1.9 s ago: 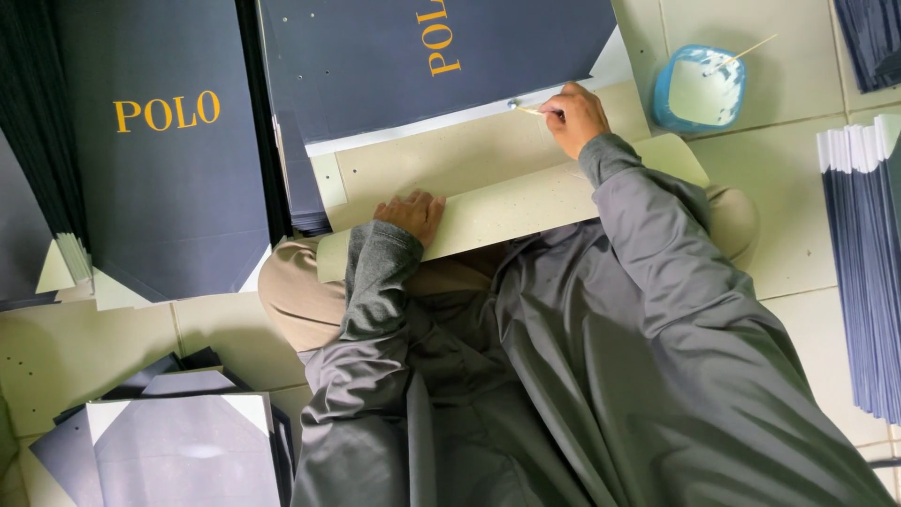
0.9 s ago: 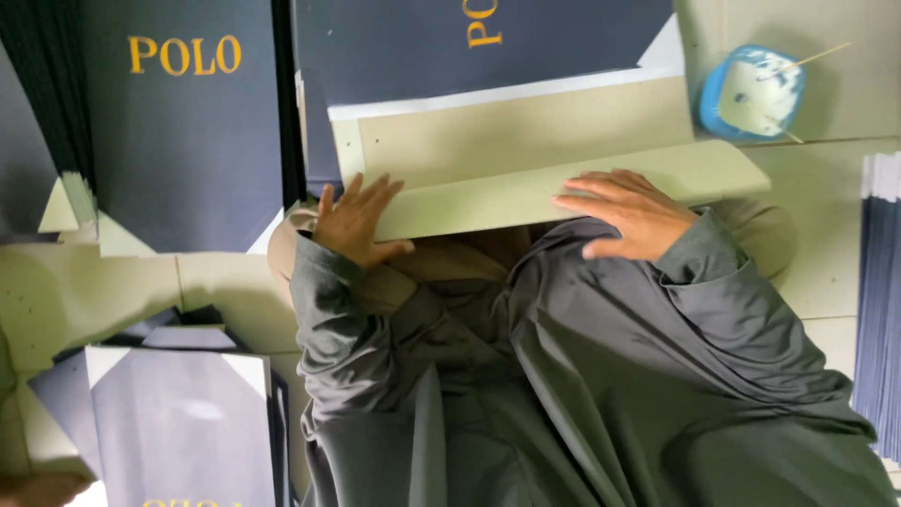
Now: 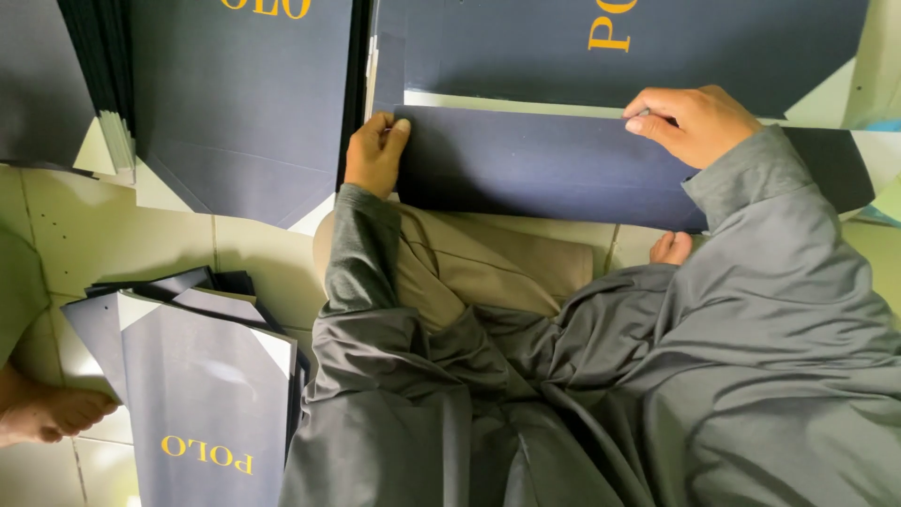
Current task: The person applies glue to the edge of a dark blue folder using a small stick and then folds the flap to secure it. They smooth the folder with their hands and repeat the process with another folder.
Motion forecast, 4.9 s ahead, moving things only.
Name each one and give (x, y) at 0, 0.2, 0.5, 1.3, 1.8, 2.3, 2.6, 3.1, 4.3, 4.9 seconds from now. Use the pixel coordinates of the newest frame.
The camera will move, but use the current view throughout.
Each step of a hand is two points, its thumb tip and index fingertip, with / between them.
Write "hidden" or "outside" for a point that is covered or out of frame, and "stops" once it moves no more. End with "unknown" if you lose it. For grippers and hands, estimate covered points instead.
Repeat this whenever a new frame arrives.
dark blue POLO folder: (619, 77) (613, 80) (610, 84) (610, 90) (613, 92) (615, 93) (616, 95) stops
left hand: (405, 125)/(400, 139) (411, 135)/(403, 138) (414, 139)/(397, 126) (413, 116)/(407, 106) (415, 111)/(409, 111) stops
right hand: (635, 123)/(637, 128) (623, 116)/(631, 127) (614, 122)/(623, 130) stops

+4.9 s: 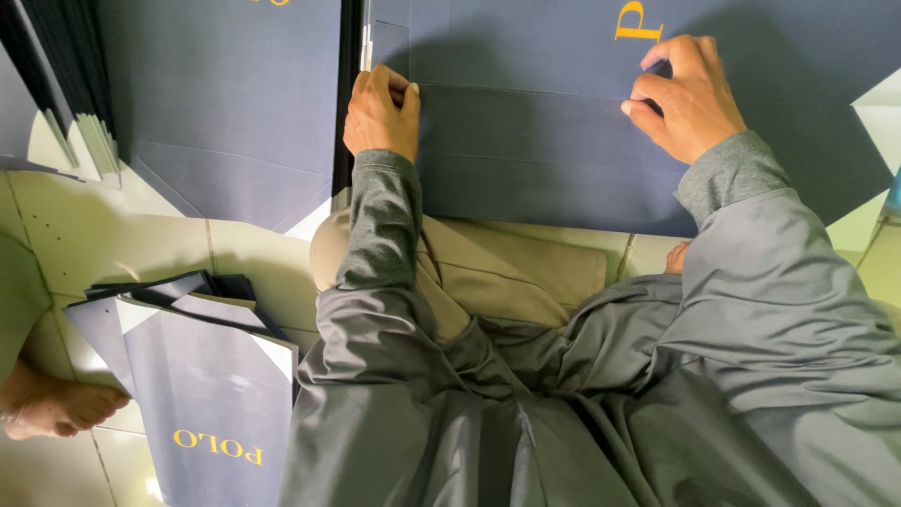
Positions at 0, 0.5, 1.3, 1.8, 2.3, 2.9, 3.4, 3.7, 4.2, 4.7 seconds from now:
dark blue POLO folder: (636, 76) (627, 70) (627, 70) (625, 72) (624, 71) (612, 61) (595, 59) stops
left hand: (410, 89)/(402, 96) (495, 160)/(482, 102) (480, 148)/(480, 100) (424, 114)/(429, 64) (426, 112)/(431, 67) (530, 141)/(513, 88) (557, 130)/(544, 76) (560, 131)/(545, 75) (559, 133)/(544, 77) (608, 145)/(584, 85)
right hand: (629, 100)/(647, 110) (622, 97)/(639, 106) (622, 99)/(640, 107) (618, 100)/(634, 108) (618, 98)/(635, 108) (596, 89)/(614, 92) (640, 84)/(655, 83) (714, 105)/(728, 109) (705, 108)/(722, 116) (705, 107)/(725, 118)

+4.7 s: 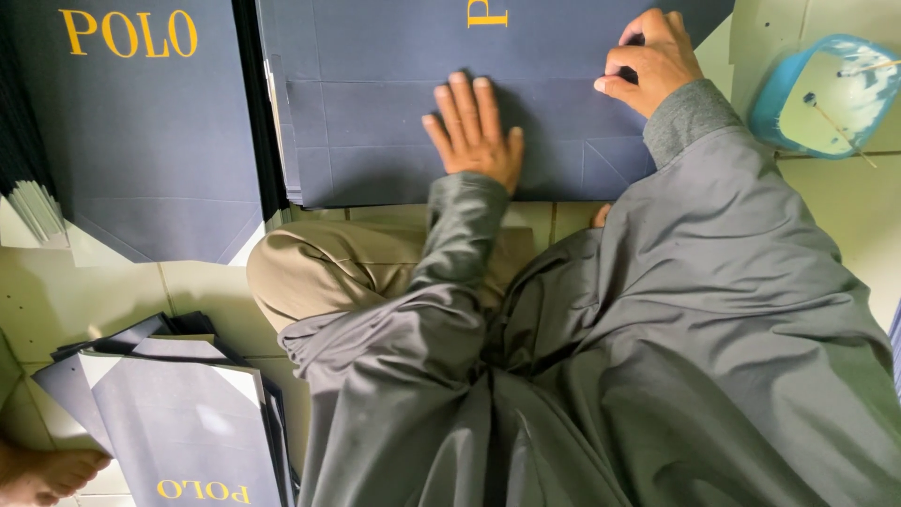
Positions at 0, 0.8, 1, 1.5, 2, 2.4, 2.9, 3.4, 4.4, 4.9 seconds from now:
dark blue POLO folder: (493, 59) (509, 59) (513, 56) (522, 57) (516, 63) (510, 67) (489, 65) (478, 104) stops
left hand: (521, 128)/(483, 79) (593, 136)/(593, 82) (591, 139)/(596, 85) (598, 138)/(597, 85) (641, 137)/(643, 85) (636, 135)/(636, 84) (496, 108)/(472, 60) (506, 96)/(481, 49) (524, 87)/(497, 40) (511, 80)/(491, 41)
right hand: (598, 81)/(617, 87) (689, 77)/(697, 80) (682, 79)/(691, 84) (682, 82)/(687, 89) (689, 90)/(723, 78) (700, 73)/(724, 67) (701, 36)/outside (520, 98)/(541, 51) (671, 139)/(707, 99) (474, 181)/(486, 133)

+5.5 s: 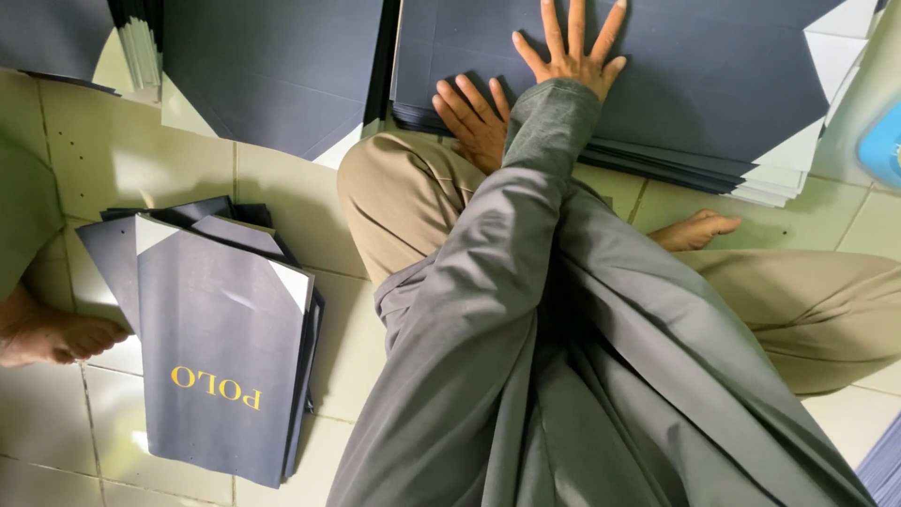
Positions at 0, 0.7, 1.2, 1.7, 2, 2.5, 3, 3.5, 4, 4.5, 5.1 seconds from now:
left hand: (627, 56)/(619, 6) (604, 61)/(600, 7) (598, 58)/(596, 5) (601, 42)/outside (596, 46)/outside (594, 43)/outside (587, 43)/outside (592, 45)/outside (591, 45)/outside (572, 48)/outside (485, 24)/outside
right hand: (477, 161)/(477, 117) (538, 169)/(531, 141) (661, 175)/(716, 146) (626, 96)/(655, 49) (728, 33)/(806, 17) (621, 40)/outside (745, 24)/(800, 1) (746, 25)/(810, 12) (730, 24)/(798, 3) (621, 53)/(648, 5) (716, 66)/(763, 29)

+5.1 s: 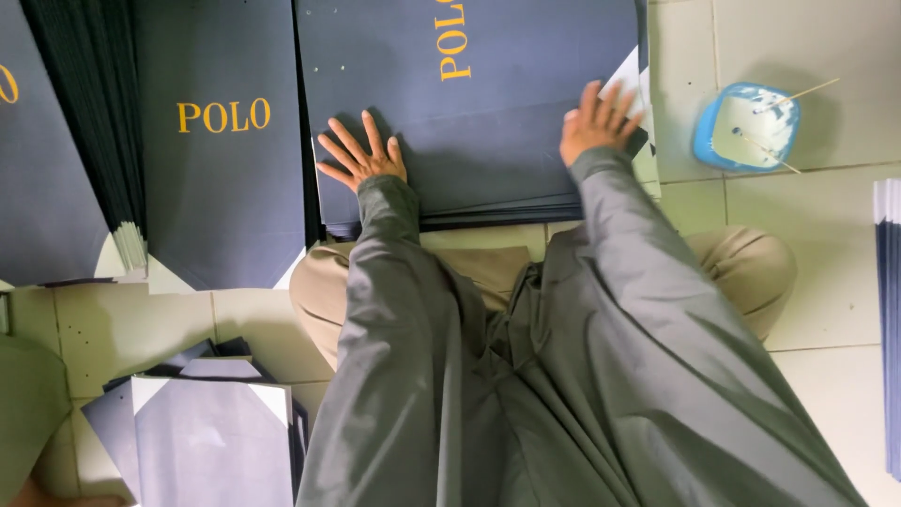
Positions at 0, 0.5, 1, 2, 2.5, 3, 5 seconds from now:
dark blue POLO folder: (472, 87) (472, 87) (445, 72) (442, 97) (442, 103) (436, 72) outside
left hand: (393, 139)/(364, 113) (432, 171)/(410, 141) (433, 176)/(421, 148) (439, 151)/(421, 120) (437, 154)/(417, 122) (431, 128)/(417, 99) (291, 127)/(262, 113)
right hand: (569, 116)/(590, 84) (441, 221)/(430, 208) (477, 178)/(467, 170) (498, 31)/outside outside (441, 115)/(431, 86) unknown

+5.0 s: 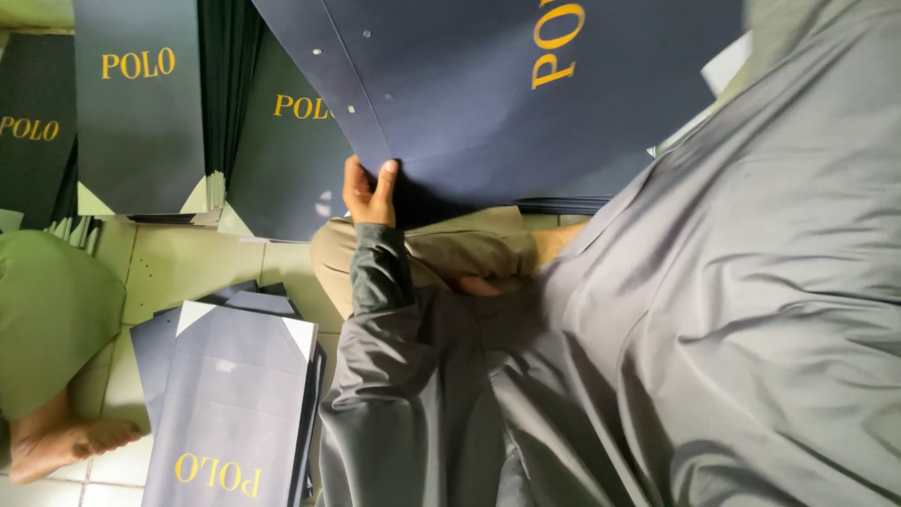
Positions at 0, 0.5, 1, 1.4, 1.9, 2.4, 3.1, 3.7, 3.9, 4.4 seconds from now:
dark blue POLO folder: (528, 70) (511, 149) (504, 158) (519, 137) (549, 125) (542, 137) (517, 164) (541, 166) (535, 167) (538, 187)
left hand: (393, 163)/(373, 150) (395, 183)/(373, 175) (384, 198)/(369, 183) (378, 183)/(366, 173) (363, 141)/(340, 119) (342, 141)/(323, 116) (316, 181)/(284, 158) (463, 155)/(456, 169) (449, 156)/(443, 172) (528, 187)/(511, 179)

